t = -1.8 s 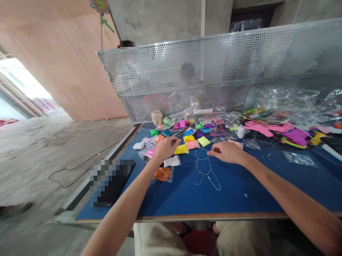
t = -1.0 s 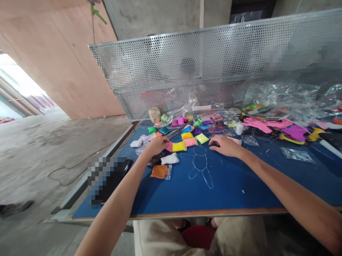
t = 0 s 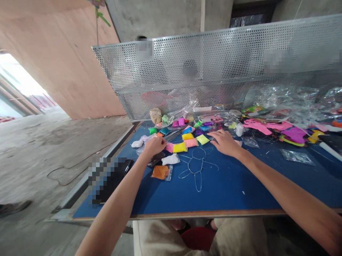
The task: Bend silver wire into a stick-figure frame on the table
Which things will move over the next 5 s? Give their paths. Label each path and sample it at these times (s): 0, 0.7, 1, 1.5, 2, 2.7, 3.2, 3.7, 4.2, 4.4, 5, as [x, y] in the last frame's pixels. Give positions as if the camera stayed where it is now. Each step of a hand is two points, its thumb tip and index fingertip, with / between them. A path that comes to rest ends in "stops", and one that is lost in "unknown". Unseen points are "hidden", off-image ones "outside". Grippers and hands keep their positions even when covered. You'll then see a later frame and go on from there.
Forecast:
left hand: [165, 143]/[164, 145] [171, 134]/[171, 135] [189, 146]/[188, 146] [192, 156]/[192, 155] [193, 155]/[193, 154] [192, 154]/[193, 154] [192, 155]/[193, 154] [193, 154]/[193, 153] stops
right hand: [212, 141]/[207, 135] [216, 138]/[214, 140] [214, 137]/[214, 139] [209, 138]/[209, 137] [205, 146]/[205, 148] [208, 145]/[209, 146] [209, 141]/[207, 141] [216, 133]/[218, 141] [210, 149]/[214, 153] [209, 145]/[212, 149] [205, 146]/[206, 150]

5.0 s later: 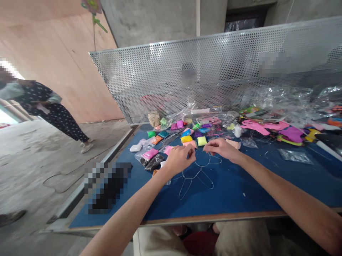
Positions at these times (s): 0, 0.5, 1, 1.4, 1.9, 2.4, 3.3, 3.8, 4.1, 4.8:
silver wire stick-figure frame: [193, 170] [193, 170] [193, 176] [192, 177] [192, 180] [194, 182] [196, 186] [195, 186] [198, 185] [198, 181]
left hand: [192, 154]/[193, 154] [195, 155]/[195, 153] [201, 157]/[198, 151] [200, 158]/[197, 158] [200, 156]/[199, 156] [199, 156]/[199, 155] [198, 158]/[199, 159] [198, 153]/[199, 160] [196, 151]/[198, 157] [200, 156]/[199, 155]
right hand: [205, 148]/[206, 152] [203, 149]/[206, 154] [202, 151]/[203, 155] [201, 154]/[203, 157] [201, 154]/[201, 158] [201, 154]/[203, 160] [202, 155]/[202, 160] [200, 154]/[200, 159] [202, 153]/[201, 158] [203, 152]/[203, 157]

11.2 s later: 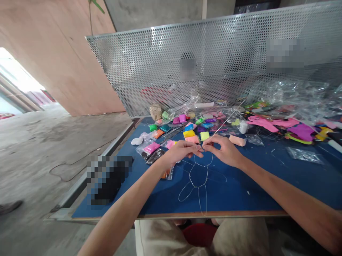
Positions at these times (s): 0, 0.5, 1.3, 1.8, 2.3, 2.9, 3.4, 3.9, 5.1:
silver wire stick-figure frame: [199, 175] [201, 175] [207, 165] [218, 180] [213, 171] [207, 163] [208, 164] [207, 162] [212, 158]
left hand: [202, 147]/[204, 153] [202, 151]/[204, 155] [197, 152]/[196, 150] [204, 135]/[214, 133] [202, 137]/[202, 137] [199, 129]/[201, 132] [200, 129]/[199, 135] [206, 138]/[206, 142] [203, 141]/[204, 144]
right hand: [204, 147]/[203, 150] [206, 148]/[203, 150] [211, 139]/[211, 143] [210, 147]/[211, 151] [212, 142]/[212, 146] [214, 136]/[214, 141] [214, 137]/[214, 142] [215, 135]/[214, 139] [212, 135]/[208, 137]

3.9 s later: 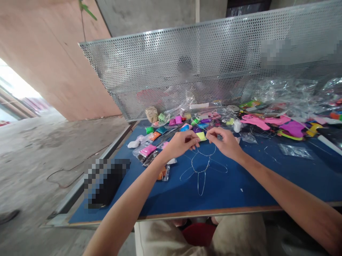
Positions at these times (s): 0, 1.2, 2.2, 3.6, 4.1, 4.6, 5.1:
silver wire stick-figure frame: [201, 162] [206, 158] [215, 161] [215, 158] [210, 161] [208, 163] [209, 164]
left hand: [199, 139]/[200, 143] [197, 142]/[199, 145] [196, 144]/[198, 140] [189, 141]/[196, 139] [192, 143]/[195, 141] [191, 142]/[194, 140] [195, 141]/[195, 143]
right hand: [208, 135]/[208, 140] [206, 135]/[202, 137] [202, 142]/[200, 143] [207, 136]/[196, 139] [201, 139]/[201, 140] [199, 142]/[200, 142] [202, 141]/[202, 142]

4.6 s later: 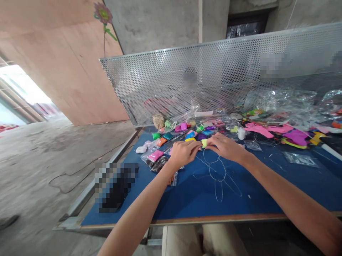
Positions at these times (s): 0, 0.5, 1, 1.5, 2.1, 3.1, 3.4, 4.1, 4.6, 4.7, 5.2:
silver wire stick-figure frame: [216, 168] [217, 169] [219, 156] [219, 158] [218, 151] [193, 164] [193, 165] [198, 168] [201, 171] [204, 170] [209, 173]
left hand: [199, 148]/[202, 146] [204, 146]/[203, 148] [205, 144]/[204, 146] [203, 141]/[202, 142] [202, 142]/[205, 141] [200, 139]/[201, 140] [201, 146]/[201, 148] [201, 148]/[204, 147] [205, 147]/[205, 151] stops
right hand: [207, 148]/[207, 147] [210, 147]/[210, 148] [213, 136]/[213, 136] [211, 139]/[207, 139] [214, 136]/[213, 134] [227, 126]/[206, 140] [207, 150]/[202, 150] [209, 145]/[204, 149] [208, 147]/[205, 151] [208, 146]/[205, 146] [210, 146]/[211, 149]

